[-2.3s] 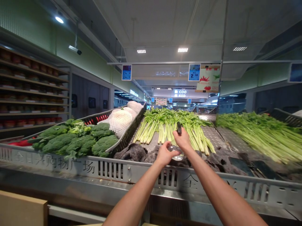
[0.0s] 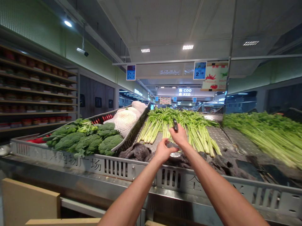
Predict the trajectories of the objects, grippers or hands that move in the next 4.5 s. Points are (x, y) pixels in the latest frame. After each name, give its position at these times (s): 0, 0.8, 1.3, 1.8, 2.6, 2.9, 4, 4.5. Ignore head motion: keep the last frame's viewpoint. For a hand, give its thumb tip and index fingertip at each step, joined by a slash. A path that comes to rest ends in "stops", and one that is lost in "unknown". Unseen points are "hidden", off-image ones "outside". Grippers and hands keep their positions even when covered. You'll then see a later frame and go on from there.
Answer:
clear spray bottle with black nozzle: (174, 143) (191, 146) (196, 150) (206, 154) (212, 157) (213, 158) (211, 154) (206, 154)
left hand: (178, 150)/(171, 141) (196, 153)/(187, 143) (201, 158)/(191, 146) (211, 162)/(201, 150) (217, 166)/(206, 152) (217, 166)/(209, 154) (216, 163)/(208, 151) (211, 162)/(201, 149)
right hand: (172, 128)/(173, 129) (189, 131)/(189, 132) (193, 135)/(194, 136) (203, 138)/(203, 138) (209, 140)/(210, 141) (211, 141)/(211, 142) (209, 139)/(210, 136) (204, 138)/(205, 137)

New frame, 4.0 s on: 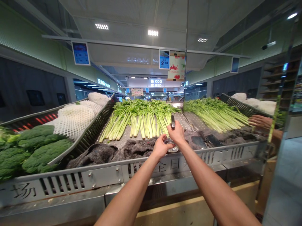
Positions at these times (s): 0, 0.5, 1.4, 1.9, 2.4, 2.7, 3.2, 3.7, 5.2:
clear spray bottle with black nozzle: (172, 139) (168, 139) (162, 139) (158, 139) (155, 137) (152, 137) (149, 138) (144, 137) (127, 141)
left hand: (175, 146)/(170, 136) (171, 146)/(164, 136) (165, 146)/(159, 136) (161, 145)/(156, 135) (158, 145)/(152, 134) (155, 145)/(150, 135) (152, 145)/(146, 135) (148, 144)/(142, 135) (131, 147)/(125, 137)
right hand: (170, 125)/(171, 123) (165, 126)/(166, 125) (160, 126)/(161, 123) (156, 125)/(157, 123) (153, 124)/(154, 122) (149, 125)/(151, 122) (146, 125)/(147, 122) (141, 124)/(142, 122) (123, 127)/(125, 125)

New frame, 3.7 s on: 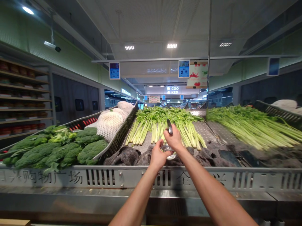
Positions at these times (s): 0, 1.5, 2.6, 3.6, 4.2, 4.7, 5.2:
clear spray bottle with black nozzle: (168, 144) (153, 146) (148, 154) (157, 142) (159, 143) (150, 145) (149, 147)
left hand: (173, 152)/(166, 141) (156, 153)/(151, 142) (151, 162)/(146, 149) (161, 149)/(153, 137) (162, 146)/(159, 134) (154, 135)/(151, 132) unknown
right hand: (166, 131)/(166, 129) (150, 133)/(150, 131) (144, 140)/(145, 137) (154, 126)/(155, 126) (152, 129)/(156, 126) (152, 139)/(154, 132) (151, 150)/(152, 142)

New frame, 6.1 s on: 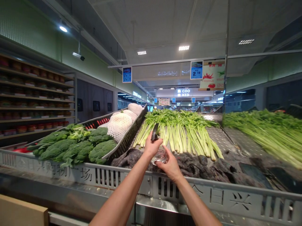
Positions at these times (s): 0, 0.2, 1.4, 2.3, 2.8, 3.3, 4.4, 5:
clear spray bottle with black nozzle: (159, 150) (160, 150) (172, 152) (179, 151) (189, 155) (197, 158) (210, 161) (210, 160)
left hand: (162, 140)/(160, 134) (163, 139)/(162, 134) (174, 140)/(172, 135) (181, 140)/(179, 135) (191, 142)/(189, 138) unknown
right hand: (157, 162)/(162, 145) (158, 160)/(164, 146) (170, 161)/(175, 147) (177, 161)/(184, 147) (186, 164)/(193, 150) (195, 168)/(202, 154) (206, 173)/(216, 159) (205, 171)/(216, 157)

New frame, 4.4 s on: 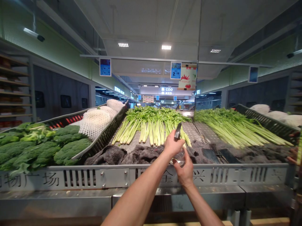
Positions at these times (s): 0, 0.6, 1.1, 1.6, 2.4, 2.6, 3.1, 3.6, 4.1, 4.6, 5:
clear spray bottle with black nozzle: (178, 149) (178, 148) (172, 146) (164, 145) (165, 145) (162, 146) (153, 145) (146, 142) (147, 143) (145, 144) (141, 145)
left hand: (182, 141)/(181, 136) (181, 139)/(180, 135) (175, 136)/(174, 132) (169, 137)/(166, 133) (168, 137)/(167, 133) (165, 137)/(164, 133) (157, 136)/(155, 134) (149, 134)/(147, 132) (149, 135)/(148, 132) (147, 135)/(146, 132) (143, 136)/(142, 133)
right hand: (174, 159)/(183, 148) (174, 158)/(183, 146) (169, 155)/(177, 142) (162, 153)/(169, 140) (163, 154)/(169, 141) (162, 155)/(167, 141) (153, 154)/(159, 139) (145, 151)/(152, 137) (145, 152)/(151, 138) (144, 152)/(150, 140) (140, 155)/(146, 140)

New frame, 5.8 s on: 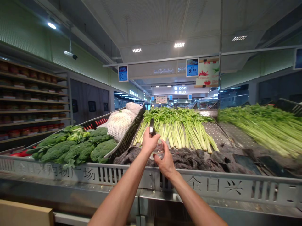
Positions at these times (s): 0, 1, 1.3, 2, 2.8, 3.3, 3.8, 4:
clear spray bottle with black nozzle: (156, 146) (175, 145) (178, 144) (187, 145) (198, 142) (198, 148) (206, 151) (209, 151)
left hand: (158, 135)/(156, 132) (177, 134)/(174, 132) (180, 134)/(177, 131) (189, 136)/(186, 132) (202, 146)/(193, 136) (195, 153)/(189, 139) (179, 148)/(179, 146) (178, 146)/(177, 148)
right hand: (155, 155)/(161, 140) (173, 153)/(179, 140) (176, 153)/(182, 140) (185, 154)/(192, 141) (199, 152)/(203, 141) (193, 138)/(193, 136) (202, 139)/(202, 138) (205, 138)/(204, 138)

